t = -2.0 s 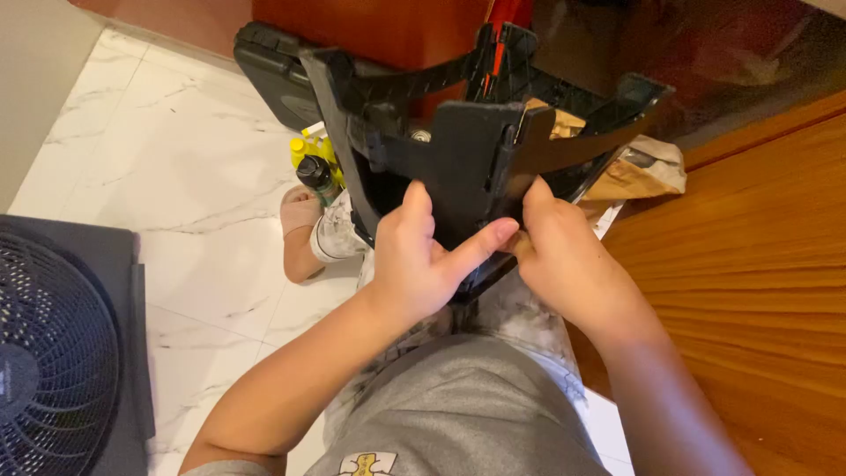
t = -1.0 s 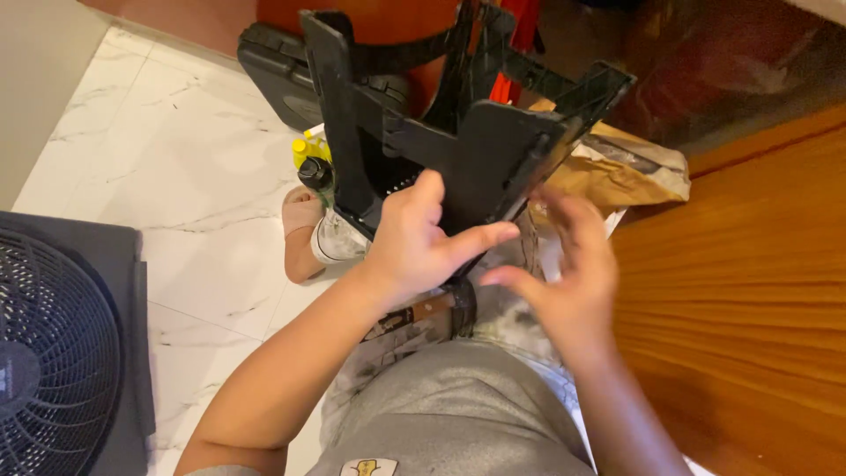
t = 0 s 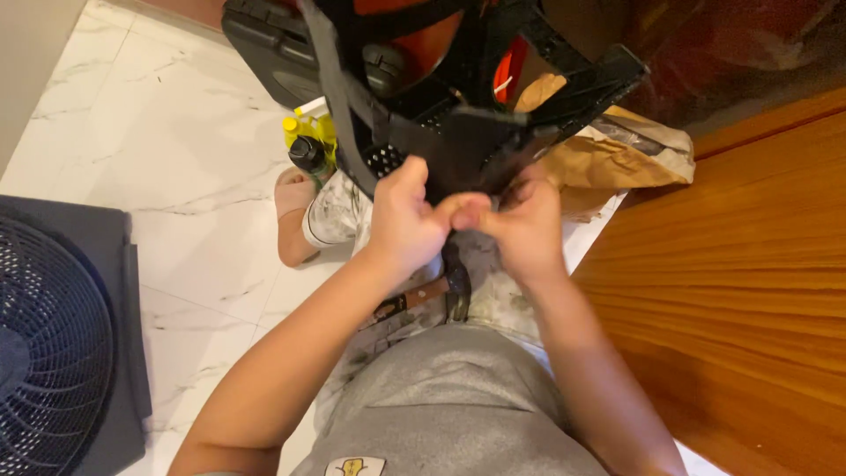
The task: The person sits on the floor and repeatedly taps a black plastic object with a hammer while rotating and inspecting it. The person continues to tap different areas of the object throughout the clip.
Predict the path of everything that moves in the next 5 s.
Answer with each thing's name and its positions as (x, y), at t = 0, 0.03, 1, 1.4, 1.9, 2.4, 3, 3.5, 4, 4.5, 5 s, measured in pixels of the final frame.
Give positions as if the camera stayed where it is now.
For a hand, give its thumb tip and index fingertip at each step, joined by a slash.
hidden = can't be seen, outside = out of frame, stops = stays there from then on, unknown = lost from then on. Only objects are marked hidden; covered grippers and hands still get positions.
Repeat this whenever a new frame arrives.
black plastic folding step stool: (460, 103) (457, 103) (456, 99) (451, 99) (447, 95) (459, 85) (451, 110) (437, 113) (442, 106) (449, 89) (465, 68)
left hand: (475, 190)/(434, 186) (473, 196)/(436, 183) (467, 199)/(439, 185) (492, 208)/(454, 164) (496, 196)/(455, 153) (499, 202)/(466, 142) (505, 226)/(472, 182) (499, 213)/(462, 192) (490, 207)/(448, 189) (489, 178)/(430, 124) (492, 148)/(439, 108)
right hand: (458, 221)/(473, 171) (464, 222)/(476, 171) (460, 194)/(510, 157) (501, 161)/(507, 112) (489, 170)/(520, 105) (495, 164)/(557, 132) (515, 197)/(574, 183) (503, 173)/(573, 132) (511, 162)/(542, 122) (484, 138)/(526, 103) (483, 99)/(522, 55)

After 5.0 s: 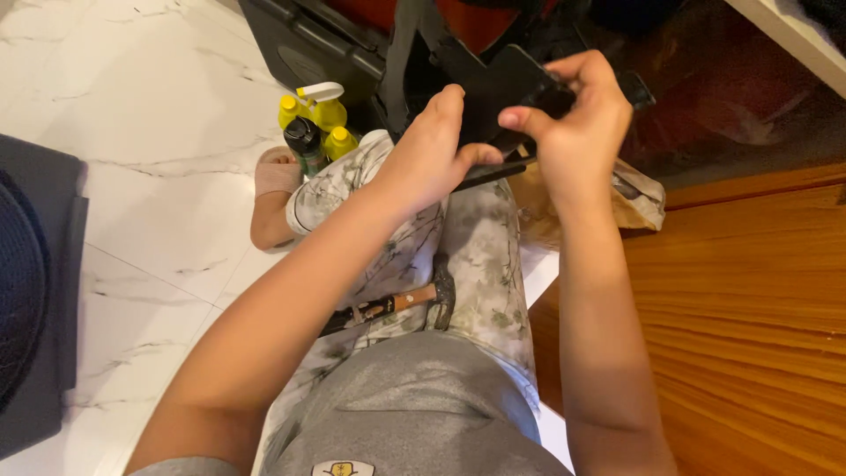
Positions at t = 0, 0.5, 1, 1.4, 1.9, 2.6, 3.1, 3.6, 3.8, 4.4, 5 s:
black plastic folding step stool: (492, 79) (501, 75) (505, 76) (505, 74) (504, 81) (508, 87) (503, 77) (493, 79) (492, 80) (496, 85) (513, 82)
left hand: (501, 158)/(459, 112) (490, 153)/(456, 108) (467, 167)/(441, 107) (468, 169)/(442, 121) (482, 168)/(458, 125) (487, 201)/(465, 150) (492, 184)/(460, 146) (497, 161)/(466, 123) (490, 146)/(465, 120) (501, 141)/(463, 117) (483, 163)/(458, 124)
right hand: (503, 111)/(546, 77) (512, 138)/(541, 138) (465, 190)/(491, 147) (465, 186)/(494, 149) (468, 181)/(495, 144) (528, 178)/(556, 135) (512, 157)/(538, 128) (508, 138)/(536, 84) (501, 118)/(533, 67) (506, 105)/(555, 52) (496, 156)/(504, 133)

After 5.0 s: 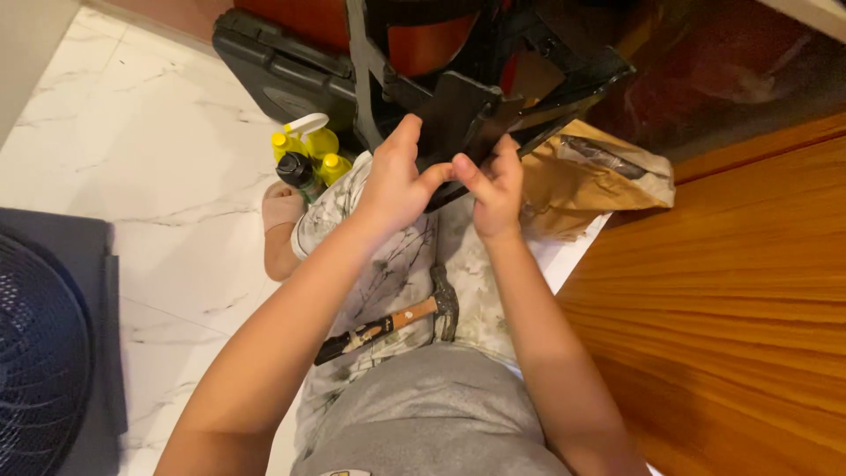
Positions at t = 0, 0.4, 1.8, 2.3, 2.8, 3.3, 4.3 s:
black plastic folding step stool: (476, 82) (473, 90) (475, 97) (483, 103) (485, 104) (471, 102) (472, 101)
left hand: (458, 168)/(427, 132) (455, 144)/(426, 148) (466, 144)/(440, 140) (450, 146)/(444, 121) (461, 157)/(439, 119) (462, 166)/(416, 155) (459, 165)/(438, 132)
right hand: (471, 159)/(479, 133) (531, 135)/(493, 119) (551, 105)/(506, 104) (521, 127)/(503, 138) (475, 144)/(489, 121) (475, 151)/(504, 150) (473, 155)/(487, 144)

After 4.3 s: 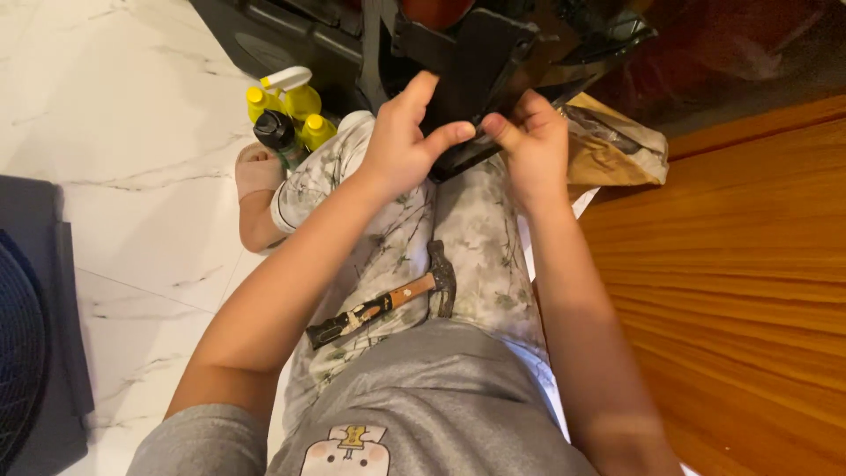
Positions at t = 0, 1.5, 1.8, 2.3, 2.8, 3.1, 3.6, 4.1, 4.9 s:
black plastic folding step stool: (489, 59) (512, 50) (491, 55) (484, 61) (495, 52) (482, 70) (494, 63) (488, 67) (494, 59)
left hand: (473, 128)/(452, 91) (439, 116)/(392, 66) (436, 74)/(446, 6) (457, 36)/(425, 13) (396, 56)/outside (408, 160)/(400, 117) (420, 133)/(400, 114) (425, 140)/(403, 108) (425, 122)/(416, 108)
right hand: (483, 119)/(499, 108) (481, 92)/(507, 71) (495, 98)/(518, 74) (499, 87)/(525, 67) (499, 93)/(522, 69) (499, 97)/(520, 69) (486, 105)/(511, 79) (529, 89)/(550, 65) (511, 78)/(531, 57)

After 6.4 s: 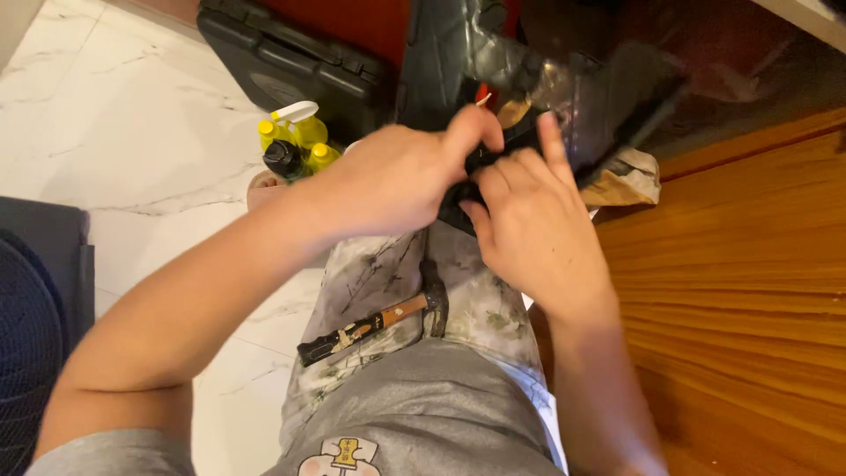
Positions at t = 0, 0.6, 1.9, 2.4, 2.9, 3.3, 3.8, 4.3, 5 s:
black plastic folding step stool: (529, 112) (531, 132) (541, 156) (506, 143) (460, 97) (467, 96) (471, 106) (498, 105) (491, 117)
left hand: (458, 183)/(481, 139) (434, 202)/(418, 223) (446, 166)/(424, 142) (481, 256)/(466, 214) (494, 195)/(497, 140) (485, 196)/(457, 141) (435, 146)/(412, 143) (476, 175)/(447, 136) (461, 176)/(423, 168)
right hand: (470, 210)/(476, 177) (450, 219)/(488, 196) (492, 200)/(493, 191) (459, 285)/(451, 270) (558, 164)/(566, 131) (538, 102)/(512, 128) (490, 155)/(485, 141) (462, 185)/(466, 164) (459, 159)/(471, 181)

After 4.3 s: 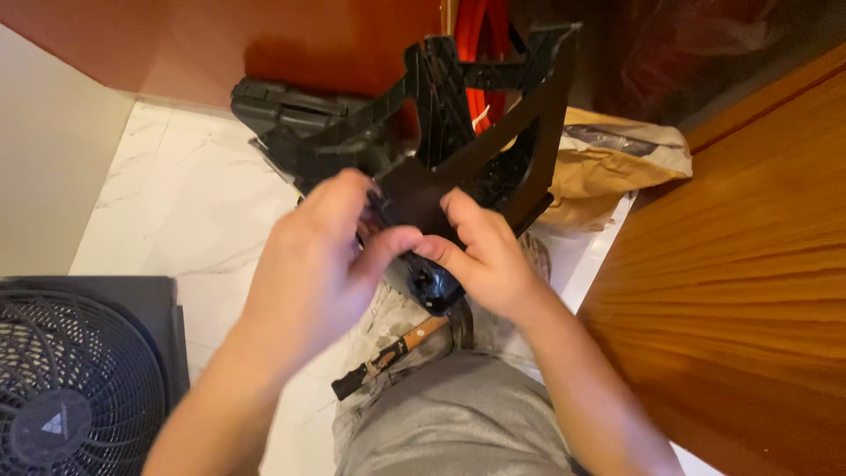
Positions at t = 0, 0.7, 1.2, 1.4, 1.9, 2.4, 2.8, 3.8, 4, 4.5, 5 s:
black plastic folding step stool: (436, 165) (445, 170) (448, 171) (435, 168) (440, 171) (434, 164) (448, 134) (450, 151) (442, 156) (453, 145) (462, 139)
claw hammer with wood and black handle: (402, 345) (402, 345) (402, 345) (402, 345) (402, 345) (402, 345) (402, 345) (402, 345) (402, 345) (401, 364) (365, 311)
left hand: (416, 237)/(378, 209) (415, 236)/(377, 235) (421, 243)/(401, 256) (424, 250)/(409, 280) (386, 194)/(362, 163) (462, 206)/(423, 213) (457, 248)/(428, 237) (466, 262)/(443, 257) (466, 262)/(444, 251) (406, 364)/(381, 355) (388, 335)/(383, 318)
right hand: (422, 241)/(431, 217) (431, 210)/(450, 228) (437, 222)/(445, 230) (432, 229)/(433, 238) (491, 185)/(461, 201) (521, 122)/(493, 165) (540, 117)/(509, 170) (524, 130)/(494, 170) (519, 135)/(498, 183) (600, 129)/(542, 172) (598, 135)/(541, 177)

